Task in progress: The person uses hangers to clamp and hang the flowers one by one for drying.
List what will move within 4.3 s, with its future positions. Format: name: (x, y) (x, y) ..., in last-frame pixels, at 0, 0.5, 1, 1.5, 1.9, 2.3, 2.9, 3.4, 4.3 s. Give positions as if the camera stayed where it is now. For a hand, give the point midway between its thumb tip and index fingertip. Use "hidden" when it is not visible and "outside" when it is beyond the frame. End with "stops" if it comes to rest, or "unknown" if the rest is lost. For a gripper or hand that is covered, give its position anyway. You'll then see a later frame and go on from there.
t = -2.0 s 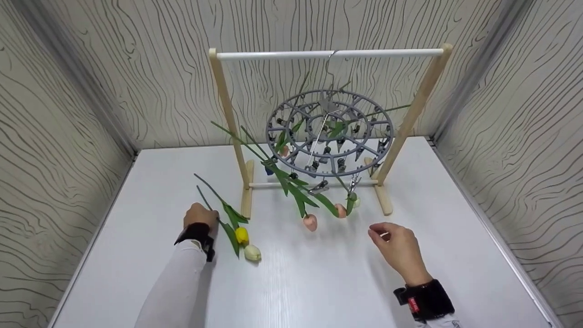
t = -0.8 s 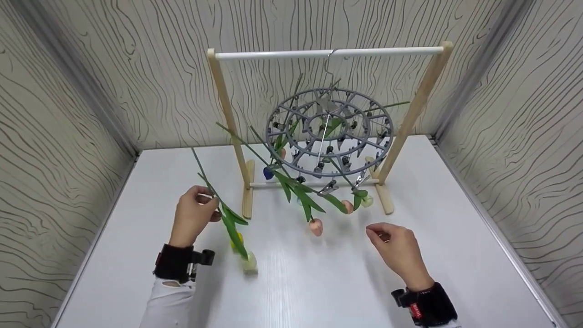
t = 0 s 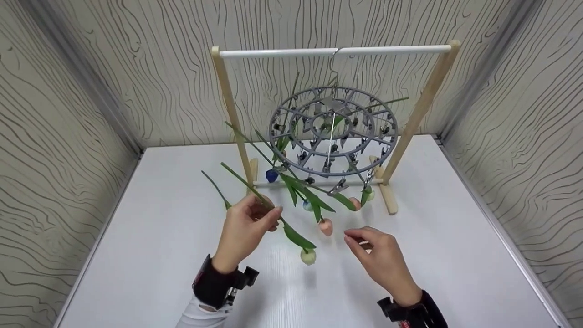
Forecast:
white tulip with green stem: (276, 215) (298, 215) (311, 215) (306, 212) (311, 211) (312, 209) (309, 212) (320, 231) (325, 193)
left hand: (286, 218) (311, 221) (318, 217) (314, 215) (319, 214) (320, 213) (316, 214) (332, 238) (332, 197)
right hand: (351, 244) (336, 245) (335, 250) (397, 182) (394, 146) (391, 157) (378, 180) (376, 187) (371, 199)

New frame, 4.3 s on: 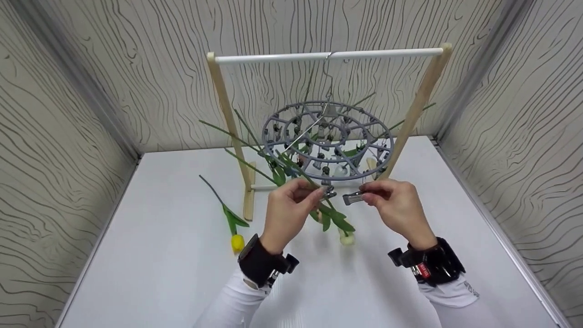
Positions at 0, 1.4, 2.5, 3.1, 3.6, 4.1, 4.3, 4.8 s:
white tulip with green stem: (322, 196) (330, 209) (333, 185) (344, 186) (359, 172) stops
left hand: (330, 200) (328, 192) (275, 213) (227, 212) (224, 212) (229, 214) (230, 217) (233, 219)
right hand: (368, 201) (355, 201) (368, 188) (373, 182) (386, 179) (385, 224) (378, 239) (366, 255)

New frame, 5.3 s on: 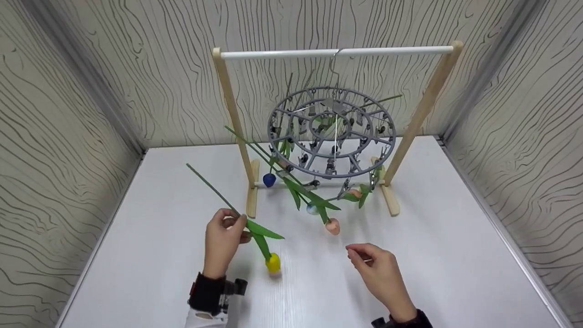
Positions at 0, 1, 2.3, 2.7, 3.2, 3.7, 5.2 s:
white tulip with green stem: (376, 171) (376, 171) (376, 171) (376, 171) (376, 171) (377, 155) (367, 151)
yellow tulip with green stem: (240, 217) (311, 241) (322, 237) (340, 229) (347, 226) (347, 221) (340, 204)
left hand: (252, 224) (326, 253) (326, 245) (291, 212) (309, 185) (317, 199) (324, 206)
right hand: (354, 257) (330, 267) (326, 251) (340, 244) (346, 237) (349, 231) (343, 215)

